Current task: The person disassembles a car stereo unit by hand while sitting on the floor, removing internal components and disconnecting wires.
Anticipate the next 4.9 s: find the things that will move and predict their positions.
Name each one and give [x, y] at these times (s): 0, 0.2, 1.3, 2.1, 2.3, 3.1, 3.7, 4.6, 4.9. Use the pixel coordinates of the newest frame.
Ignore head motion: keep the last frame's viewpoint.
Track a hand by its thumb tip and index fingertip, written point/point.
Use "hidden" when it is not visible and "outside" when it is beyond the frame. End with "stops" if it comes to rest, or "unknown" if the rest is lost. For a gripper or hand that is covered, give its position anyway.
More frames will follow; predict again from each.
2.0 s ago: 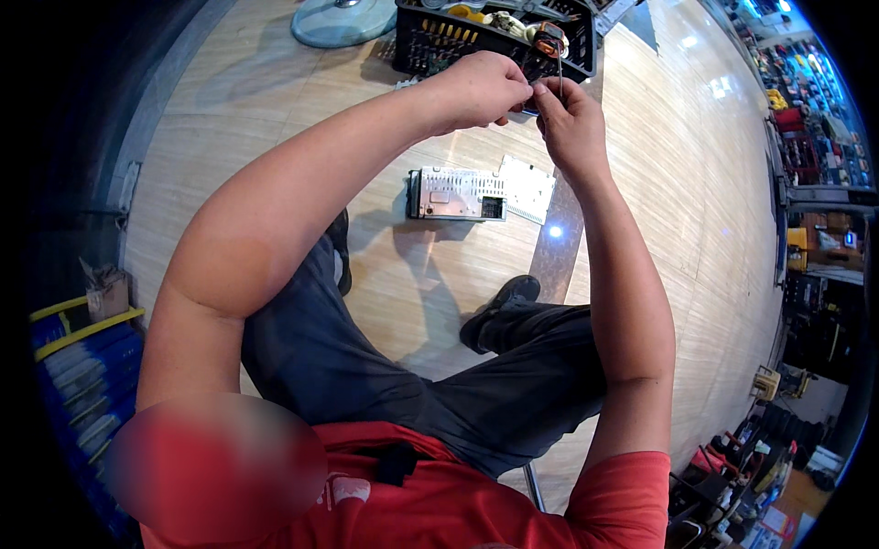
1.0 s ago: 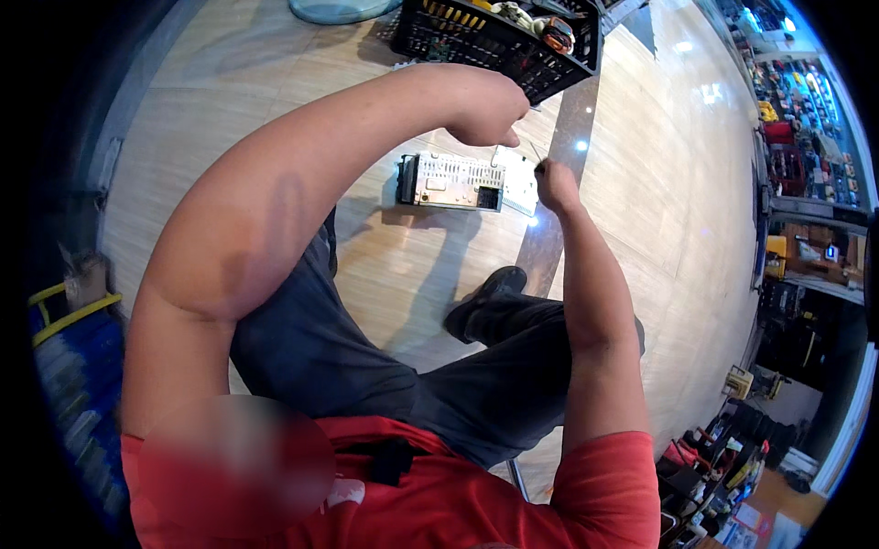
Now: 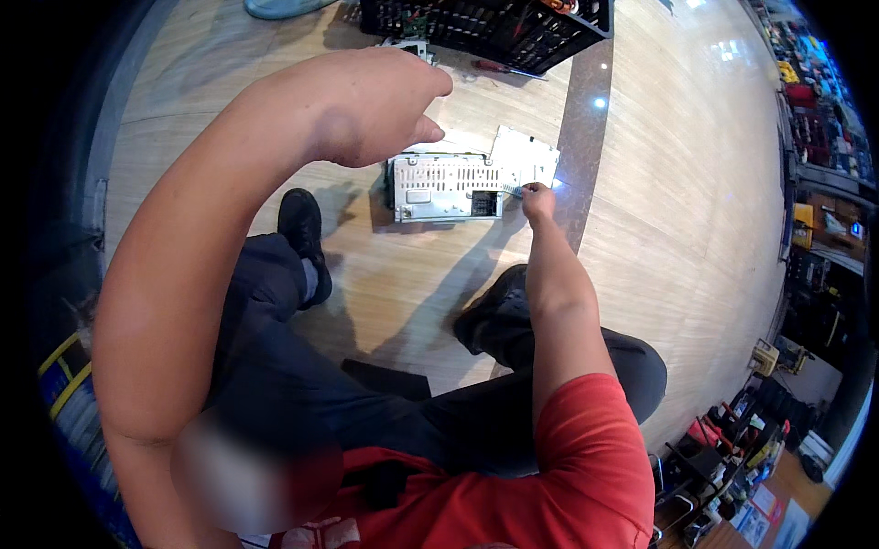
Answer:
black-handled screwdriver: [523, 191] [521, 191] [527, 188] [552, 175] [576, 197] [523, 199] [524, 202] [518, 201] [517, 202]
left hand: [429, 127]/[434, 92] [431, 125]/[434, 94] [421, 130]/[415, 97] [430, 146]/[432, 111] [428, 154]/[431, 118] [432, 181]/[441, 140] [431, 190]/[415, 168] [360, 250]/[382, 229] [360, 254]/[393, 221]
right hand: [525, 189]/[527, 190] [521, 187]/[523, 187] [527, 173]/[525, 174] [536, 183]/[554, 177] [565, 209]/[576, 201] [527, 198]/[527, 195] [533, 205]/[529, 197] stops

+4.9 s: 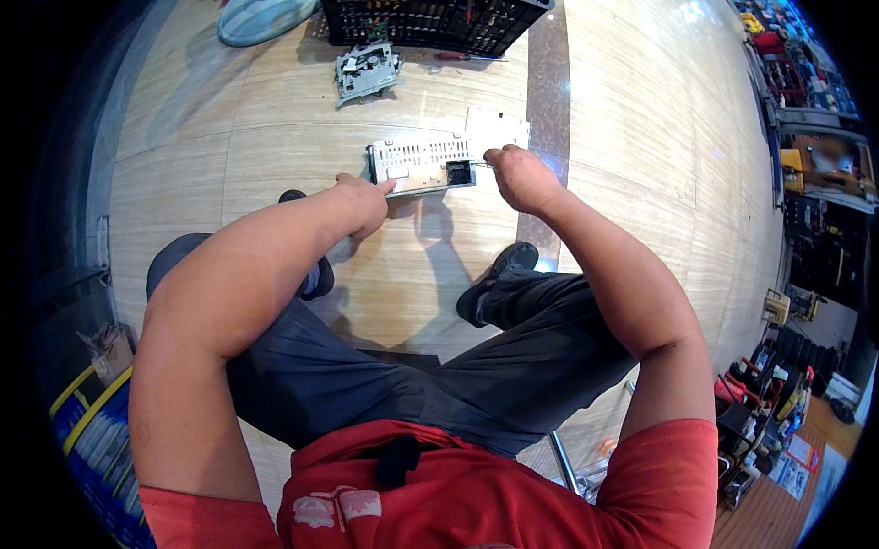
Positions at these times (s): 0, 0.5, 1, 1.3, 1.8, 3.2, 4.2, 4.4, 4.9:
left hand: [352, 238]/[378, 206] [357, 232]/[369, 219] [358, 230]/[370, 220] [359, 230]/[369, 220] [358, 227]/[377, 213] [371, 226]/[378, 207] [363, 223]/[380, 206] stops
right hand: [504, 169]/[493, 164] [498, 167]/[496, 165] [490, 167]/[491, 167] [494, 165]/[494, 163] [490, 162]/[489, 156] [498, 158]/[496, 150] [493, 156]/[493, 147] [489, 154]/[489, 143] [492, 155]/[486, 143]

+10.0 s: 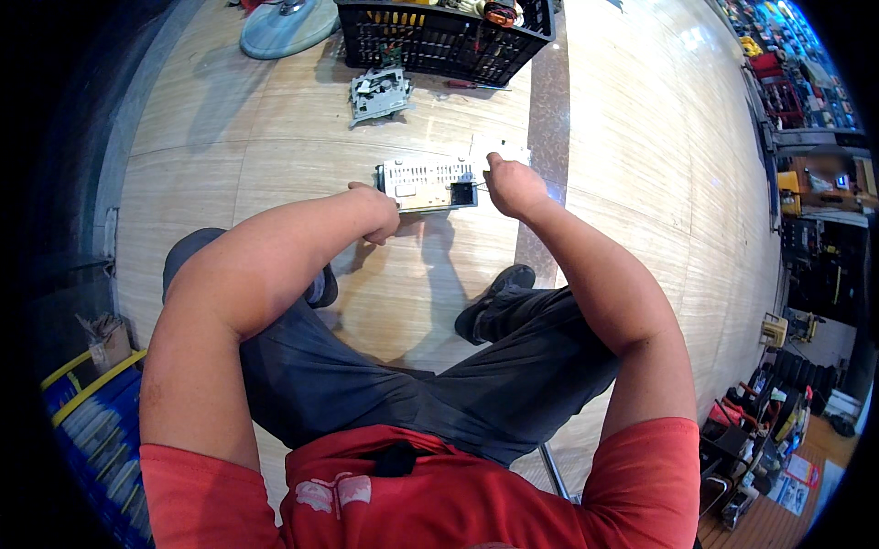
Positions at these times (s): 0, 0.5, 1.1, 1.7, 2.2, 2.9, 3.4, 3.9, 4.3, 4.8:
black-handled screwdriver: [483, 183] [482, 183] [482, 182] [484, 182] [484, 182] [485, 183] [483, 172] [469, 164] [471, 165] [483, 174]
left hand: [370, 240]/[380, 227] [370, 239]/[380, 228] [375, 240]/[380, 227] [372, 237]/[380, 227] [373, 241]/[380, 226] [374, 238]/[382, 225] [405, 199]/[415, 184] [427, 186]/[430, 171] [430, 184]/[428, 175] [434, 167]/[431, 164]
right hand: [498, 179]/[494, 169] [494, 177]/[493, 169] [490, 179]/[486, 169] [495, 175]/[490, 167] [495, 178]/[494, 169] [498, 177]/[489, 169] [488, 171]/[483, 156] [477, 163]/[473, 148] [477, 163]/[473, 150] [494, 180]/[487, 175]

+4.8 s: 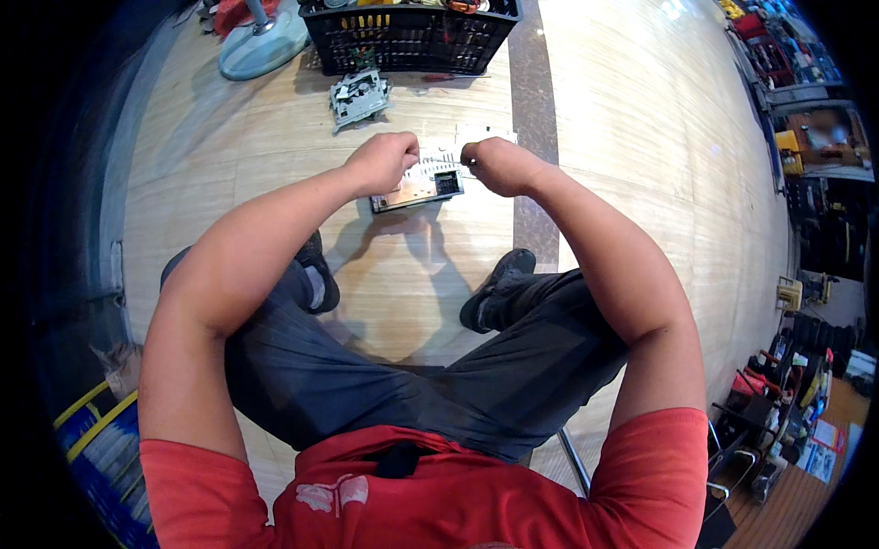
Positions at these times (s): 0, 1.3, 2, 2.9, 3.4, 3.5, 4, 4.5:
black-handled screwdriver: [464, 161] [435, 62] [520, 106] [499, 167] [541, 119] [533, 113] [458, 161] [453, 163]
left hand: [414, 160]/[412, 157] [421, 66]/[434, 78] [365, 208]/[372, 166] [367, 191]/[381, 149] [388, 198]/[382, 182] [378, 214]/[379, 201] [347, 243]/[369, 211] [348, 255]/[372, 231]
right hand: [476, 165]/[468, 161] [425, 79]/[431, 73] [512, 115]/[513, 117] [496, 170]/[499, 166] [549, 123]/[538, 114] [540, 118]/[528, 111] [472, 160]/[462, 160] [463, 162]/[457, 161]

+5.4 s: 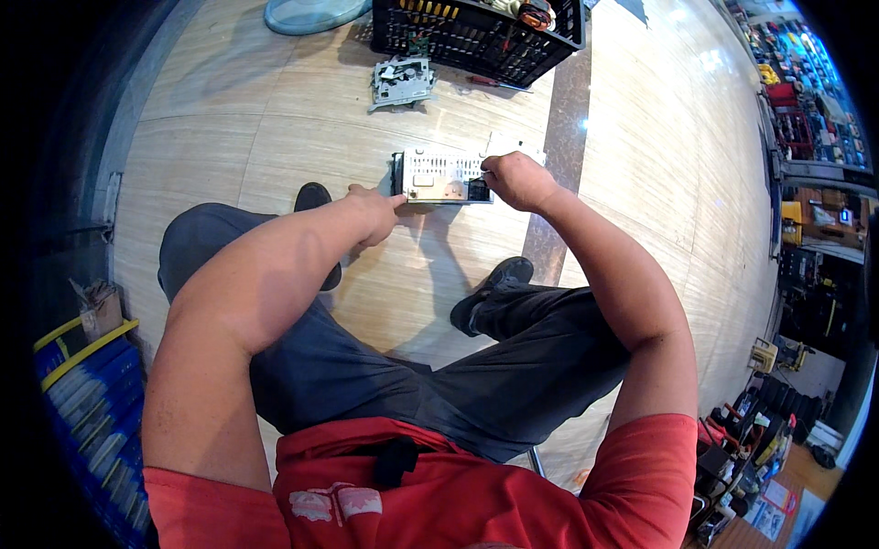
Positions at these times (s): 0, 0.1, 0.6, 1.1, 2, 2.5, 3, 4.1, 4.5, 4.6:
left hand: [363, 239]/[390, 222] [360, 238]/[391, 221] [362, 244]/[392, 222] [374, 238]/[395, 222] [369, 240]/[403, 205] [369, 241]/[406, 202] [367, 242]/[407, 201] [371, 244]/[389, 229] stops
right hand: [490, 177]/[493, 177] [489, 176]/[493, 177] [485, 176]/[492, 178] [485, 175]/[493, 179] [484, 178]/[492, 180] [478, 185]/[490, 187] [488, 185]/[489, 188] [488, 179]/[484, 168] stops

